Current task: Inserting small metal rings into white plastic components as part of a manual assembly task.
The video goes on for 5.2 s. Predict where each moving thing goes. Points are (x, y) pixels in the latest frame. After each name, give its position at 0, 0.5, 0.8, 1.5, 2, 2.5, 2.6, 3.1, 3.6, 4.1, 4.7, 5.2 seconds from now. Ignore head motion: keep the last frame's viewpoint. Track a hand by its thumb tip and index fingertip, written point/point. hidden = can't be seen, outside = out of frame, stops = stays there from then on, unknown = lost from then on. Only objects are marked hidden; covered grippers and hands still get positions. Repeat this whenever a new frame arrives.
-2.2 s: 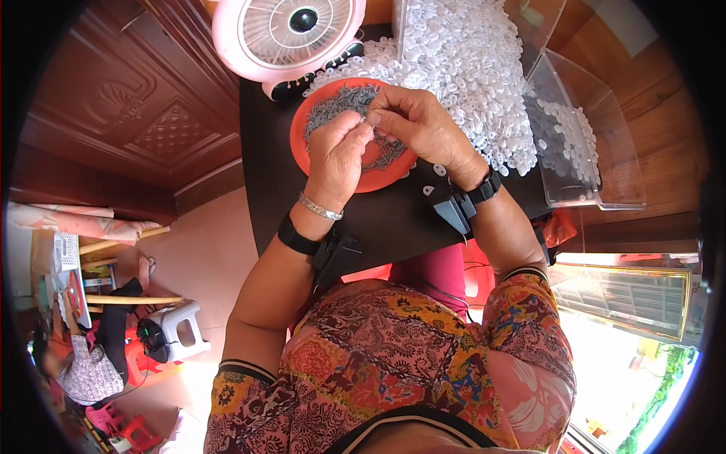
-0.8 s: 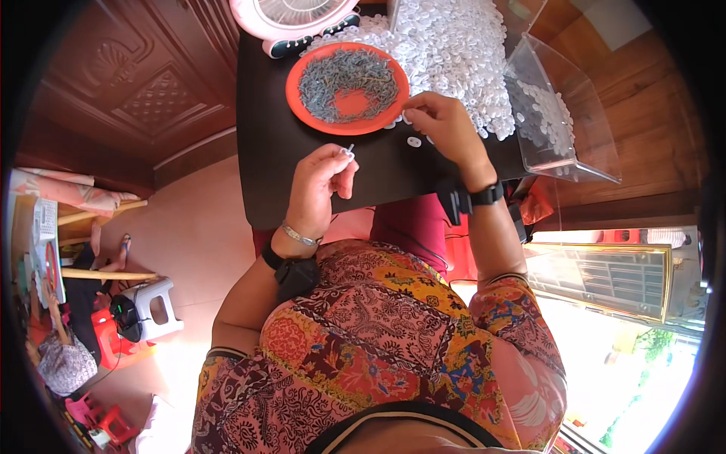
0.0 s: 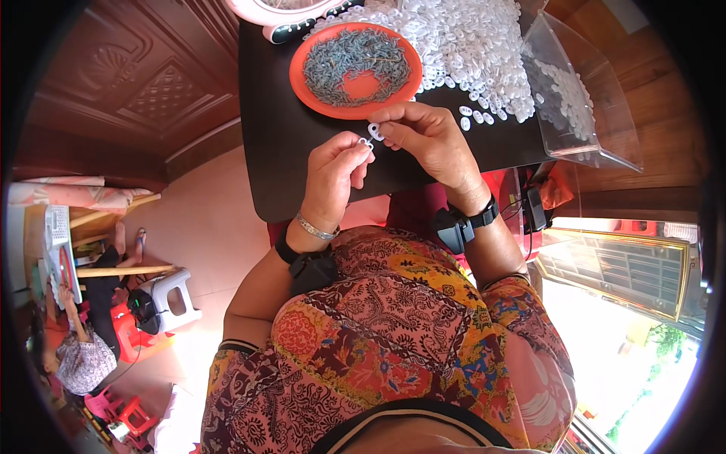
white plastic two-hole base: hidden hidden hidden hidden hidden hidden hidden hidden hidden (440, 78) (366, 142) (355, 145)
left hand: (363, 144)/(369, 160) (364, 142)/(372, 156) (358, 136)/(374, 141) (359, 137)/(372, 146) (352, 141)/(365, 150) (351, 138)/(367, 148) (358, 139)/(373, 148) (354, 140)/(369, 149) (353, 142)/(370, 151) (358, 141)/(371, 150) (362, 142)/(370, 152) (347, 140)/(358, 154)
right hand: (386, 127)/(374, 120) (377, 138)/(367, 128) (370, 150)/(363, 119) (366, 160)/(367, 133) (363, 156)/(362, 145) (553, 48)/(565, 36) (583, 43)/(604, 38) (452, 81)/(451, 77) (444, 81)/(444, 80) (447, 78)/(448, 78) (374, 146)/(377, 141) (377, 69)/(375, 67)

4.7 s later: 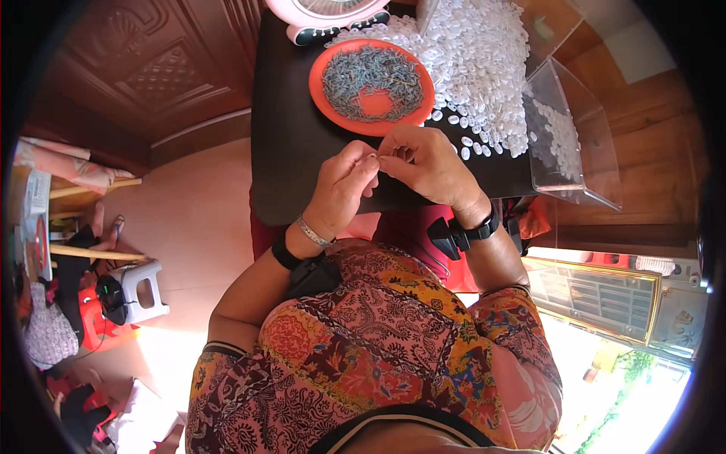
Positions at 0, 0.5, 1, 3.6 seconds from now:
left hand: (372, 158)/(377, 168) (358, 154)/(366, 169) (355, 155)/(365, 167) (364, 160)/(365, 175)
right hand: (384, 164)/(386, 159) (392, 90)/(390, 87) (382, 88)/(387, 84) (375, 155)/(373, 158)

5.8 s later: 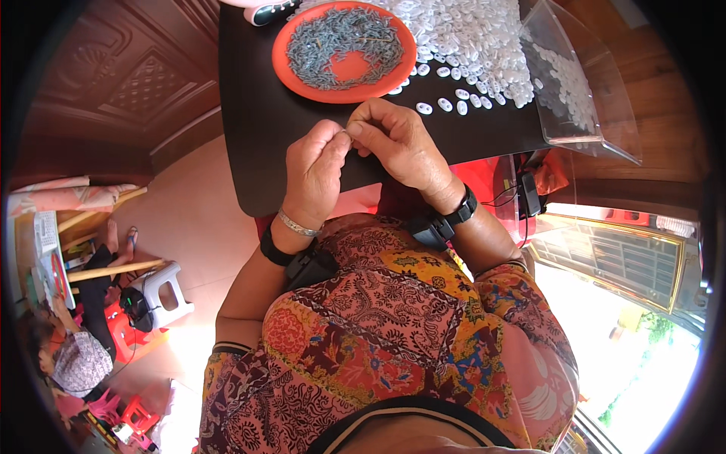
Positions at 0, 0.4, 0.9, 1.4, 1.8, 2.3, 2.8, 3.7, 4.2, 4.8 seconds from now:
white plastic two-hole base: (345, 134) (348, 142) (344, 133) (347, 136) (360, 142) (359, 142) (361, 142) (358, 138) (353, 150) (351, 147)
small grey metal insert: hidden (350, 138) (347, 123) (351, 126) (363, 135) (363, 133) (362, 136) hidden hidden hidden
white oval plastic cap: (424, 108) (424, 108) (418, 101) (412, 95) (370, 128) (372, 127) (367, 129) (358, 131) (354, 141) (356, 140)
right hand: (355, 129)/(356, 135) (362, 126)/(360, 123) (425, 107)/(423, 101) (422, 104)/(412, 89) (381, 123)/(367, 114) (383, 121)/(373, 115) (376, 127)/(370, 118) (372, 132)/(359, 121) (367, 139)/(355, 129) (360, 154)/(353, 133)

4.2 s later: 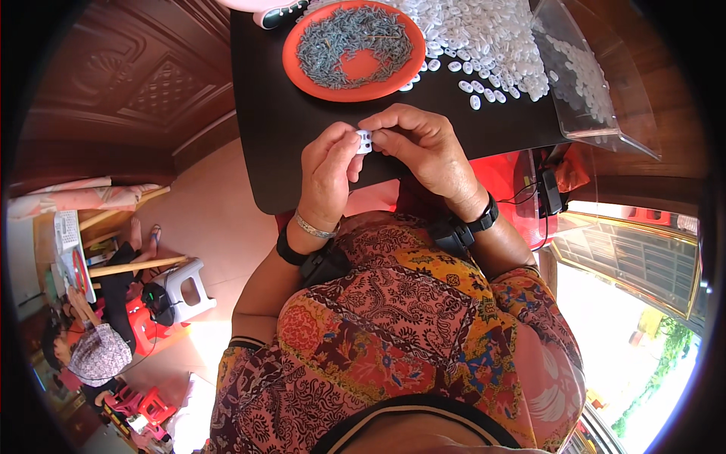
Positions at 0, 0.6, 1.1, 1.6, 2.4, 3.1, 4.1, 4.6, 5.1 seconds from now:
left hand: (354, 133)/(363, 149) (353, 140)/(359, 151) (349, 140)/(354, 151) (347, 137)/(356, 145) (350, 141)/(353, 157) (345, 143)/(351, 163) (352, 142)/(363, 155) (352, 144)/(363, 156) (359, 140)/(370, 152)
right hand: (377, 136)/(366, 126) (371, 151)/(363, 131) (362, 160)/(354, 136) (362, 153)/(358, 132) (361, 163)/(361, 138) (357, 164)/(359, 152) (502, 79)/(503, 71) (501, 83)/(503, 83) (476, 70)/(471, 70)

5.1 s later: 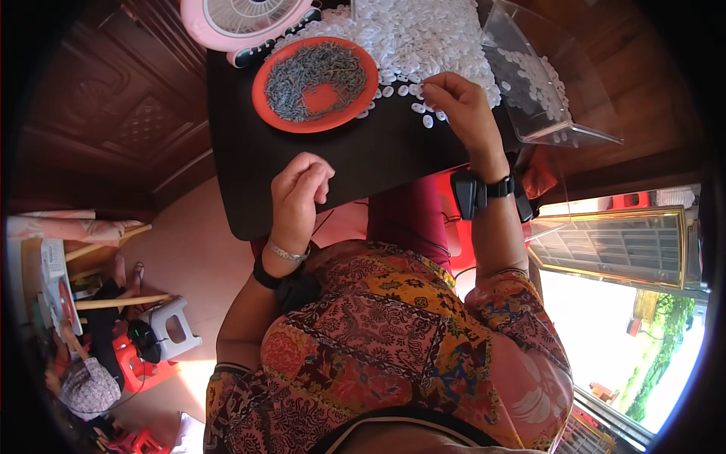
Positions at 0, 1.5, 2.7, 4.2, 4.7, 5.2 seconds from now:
white plastic two-hole base: (422, 87) (335, 175) (331, 166) (349, 181) (343, 181) (342, 181)
left hand: (322, 165)/(333, 176) (330, 176)/(336, 189) (329, 169)/(333, 183) (343, 183)/(335, 195) (338, 184)/(334, 195) (337, 183)/(333, 196)
right hand: (426, 90)/(423, 91) (334, 85)/(338, 84) (341, 88)/(334, 84) (348, 172)/(352, 174) (367, 155)/(364, 151) (424, 121)/(431, 120)

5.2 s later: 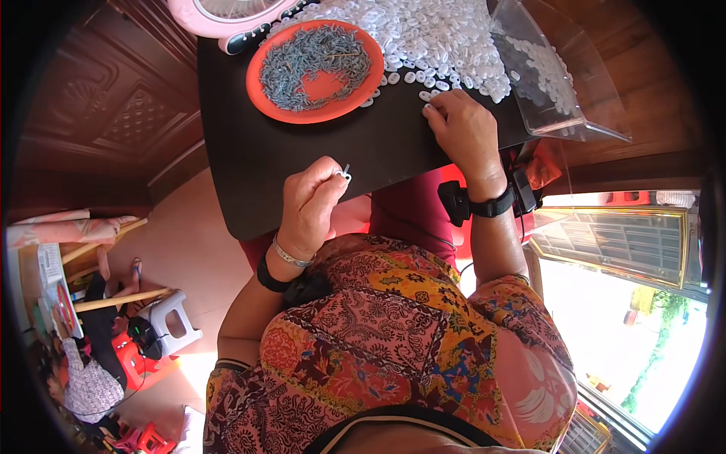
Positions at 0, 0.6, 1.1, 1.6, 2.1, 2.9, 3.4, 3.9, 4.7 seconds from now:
white plastic two-hole base: (345, 176) (343, 170) (270, 166) (264, 167) (274, 157) (274, 163) (279, 158) (282, 158) (289, 161)
small grey metal insert: (346, 168) (344, 161) (266, 157) (259, 158) (269, 149) (269, 155) (275, 150) (278, 149) (287, 153)
white oval plastic cap: (429, 108) (353, 186) hidden hidden hidden hidden hidden hidden hidden
left hand: (339, 179)/(335, 192) (336, 171)/(335, 186) (265, 169)/(277, 174) (259, 172)/(275, 177) (272, 163)/(286, 170) (269, 160)/(280, 179) (276, 164)/(292, 171) (280, 163)/(293, 169) (288, 167)/(298, 177)
right hand: (430, 110)/(438, 110) (404, 114)/(401, 108) (375, 141)/(380, 136) (382, 130)/(386, 125) (385, 126)/(391, 123) stops

